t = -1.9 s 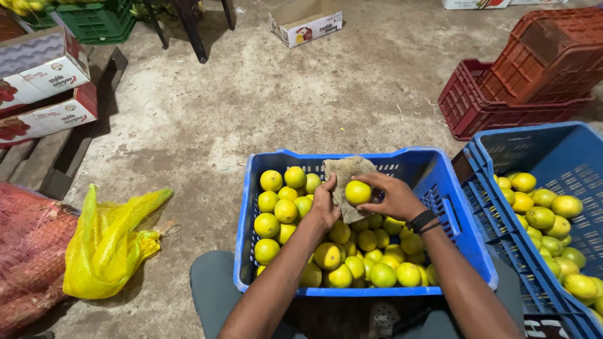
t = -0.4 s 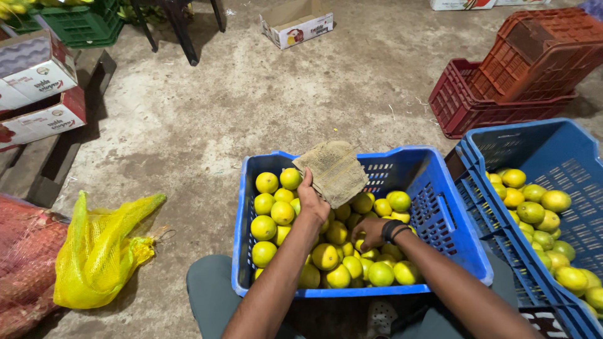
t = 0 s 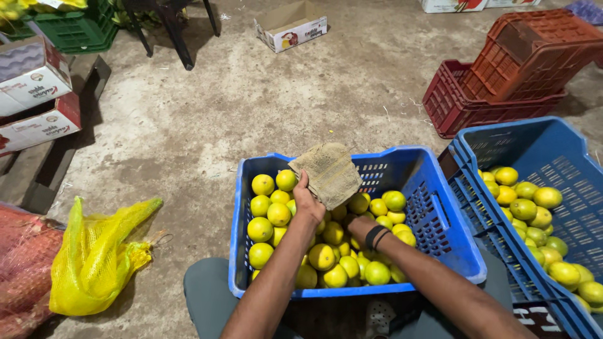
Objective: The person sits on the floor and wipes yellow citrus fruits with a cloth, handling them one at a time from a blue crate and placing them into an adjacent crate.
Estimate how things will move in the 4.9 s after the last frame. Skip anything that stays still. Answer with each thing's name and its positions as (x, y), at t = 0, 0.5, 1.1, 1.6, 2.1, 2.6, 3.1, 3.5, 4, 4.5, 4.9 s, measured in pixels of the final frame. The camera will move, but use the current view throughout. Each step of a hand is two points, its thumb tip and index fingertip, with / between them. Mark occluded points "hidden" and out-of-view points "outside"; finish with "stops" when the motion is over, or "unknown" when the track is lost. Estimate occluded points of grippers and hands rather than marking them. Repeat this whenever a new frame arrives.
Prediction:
beige burlap cloth: (328, 174) (340, 180) (334, 180) (333, 185) (335, 184) (331, 184) (332, 182) (332, 174) (336, 179) (338, 181) (341, 180)
yellow citrus fruit: hidden (371, 162) (346, 176) (344, 183) (347, 180) (343, 182) (347, 172) (336, 196) (344, 190) (343, 193) (345, 199)
left hand: (302, 169)/(318, 161) (317, 171)/(338, 166) (317, 171)/(338, 165) (318, 177)/(338, 171) (319, 176)/(339, 171) (318, 175)/(339, 169) (314, 172)/(333, 165) (310, 173)/(329, 168) (319, 172)/(338, 169) (320, 176)/(341, 174) (321, 176)/(344, 178)
right hand: (354, 236)/(347, 230) (377, 172)/(375, 149) (350, 188)/(352, 165) (345, 188)/(349, 171) (350, 192)/(351, 168) (345, 187)/(351, 163) (343, 186)/(352, 160) (343, 210)/(339, 181) (349, 206)/(344, 176) (342, 208)/(335, 181) (343, 215)/(335, 185)

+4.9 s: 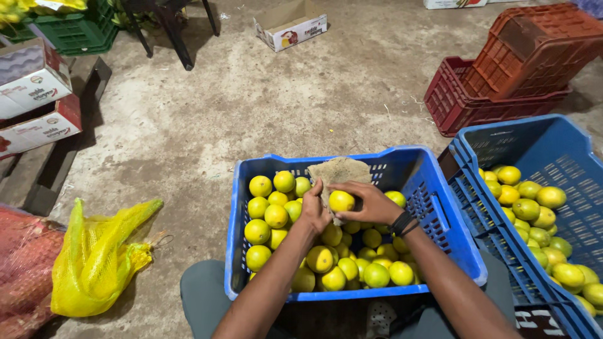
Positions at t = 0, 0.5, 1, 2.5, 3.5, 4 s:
yellow citrus fruit: (342, 201) (343, 195) (349, 186) (340, 193) (344, 197) (337, 192)
right hand: (340, 217)/(331, 186) (344, 210)/(340, 179) (344, 201)/(349, 173) (342, 210)/(333, 179) (344, 209)/(339, 183) (342, 207)/(338, 179)

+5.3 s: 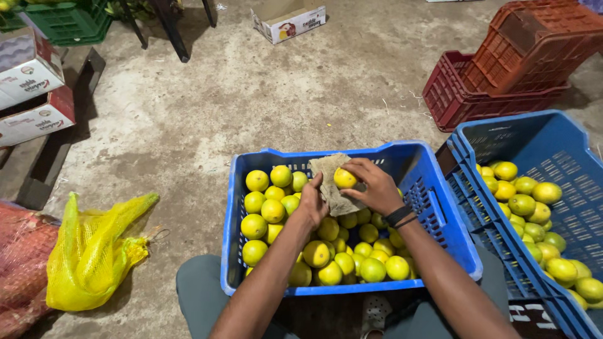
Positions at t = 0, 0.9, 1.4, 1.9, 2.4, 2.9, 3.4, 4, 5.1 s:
beige burlap cloth: (334, 185) (341, 186) (341, 190) (345, 193) (345, 191) (341, 192) (344, 194) (340, 194) (330, 180)
yellow citrus fruit: (345, 177) (359, 176) (350, 179) (352, 177) (350, 178) (347, 181) (349, 191) (346, 185) (559, 226)
left hand: (321, 172)/(340, 169) (324, 173)/(344, 171) (327, 176)/(346, 175) (330, 179)/(349, 179) (328, 177)/(348, 177) (326, 178)/(346, 178) (327, 178)/(346, 178) (324, 177)/(343, 177) (325, 171)/(326, 168)
right hand: (343, 193)/(345, 166) (354, 187)/(363, 160) (347, 195)/(353, 167) (351, 194)/(348, 169) (348, 194)/(352, 166) (342, 196)/(348, 168) (346, 204)/(348, 177) (345, 199)/(348, 170) (387, 169)/(389, 158)

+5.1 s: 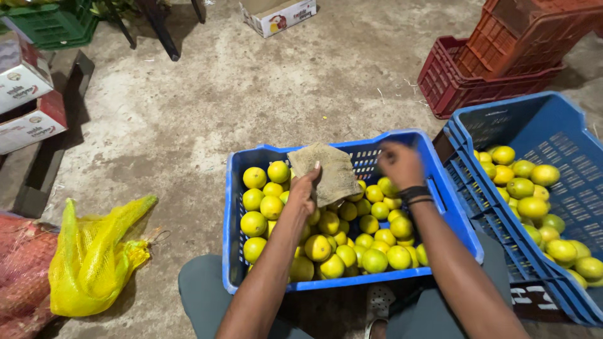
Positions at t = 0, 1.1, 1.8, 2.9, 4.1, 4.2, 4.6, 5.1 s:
left hand: (320, 165)/(320, 162) (313, 165)/(334, 164) (310, 163)/(332, 162) (312, 163)/(336, 165) (309, 162)/(330, 158) stops
right hand: (382, 159)/(383, 148) (332, 188)/(328, 159) (336, 188)/(333, 164) (333, 189)/(330, 167) (336, 174)/(342, 152) (333, 180)/(338, 153) (336, 172)/(340, 149) (332, 187)/(336, 154)

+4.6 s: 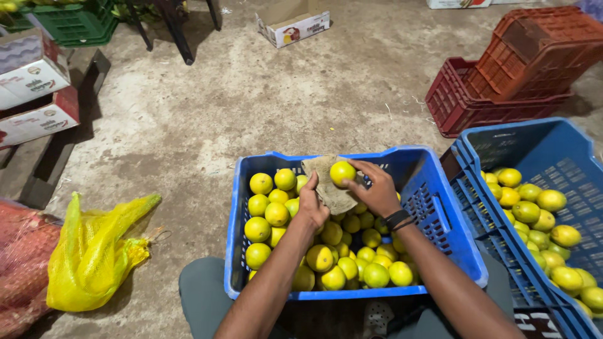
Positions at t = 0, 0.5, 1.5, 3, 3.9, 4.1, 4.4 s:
yellow-green citrus fruit: (342, 174) (339, 177) (335, 182) (341, 186) stops
right hand: (344, 183)/(349, 160) (339, 198)/(345, 165) (337, 197)/(341, 169) (342, 194)/(345, 170) (342, 200)/(342, 172) (344, 190)/(347, 164) (343, 197)/(343, 172)

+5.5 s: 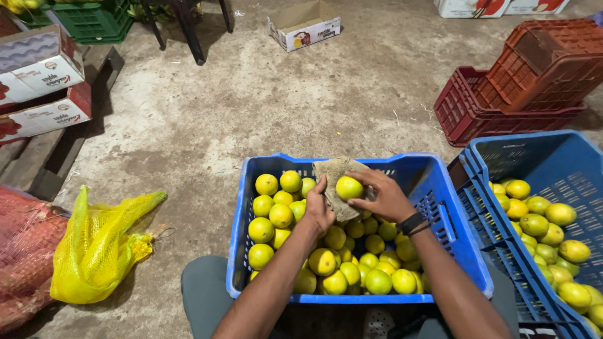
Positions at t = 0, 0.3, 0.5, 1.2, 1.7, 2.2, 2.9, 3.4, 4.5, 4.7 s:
yellow-green citrus fruit: (350, 187) (348, 185) (350, 182) (352, 187) (351, 187) (354, 193) (349, 189) (343, 188) (387, 172) (494, 163)
right hand: (351, 203)/(347, 172) (352, 202)/(350, 170) (355, 199)/(353, 167) (355, 200)/(351, 170) (354, 202)/(351, 172) (353, 198)/(352, 178) (351, 209)/(339, 184) (354, 207)/(344, 175) (383, 184)/(386, 159) (472, 174)/(503, 151)

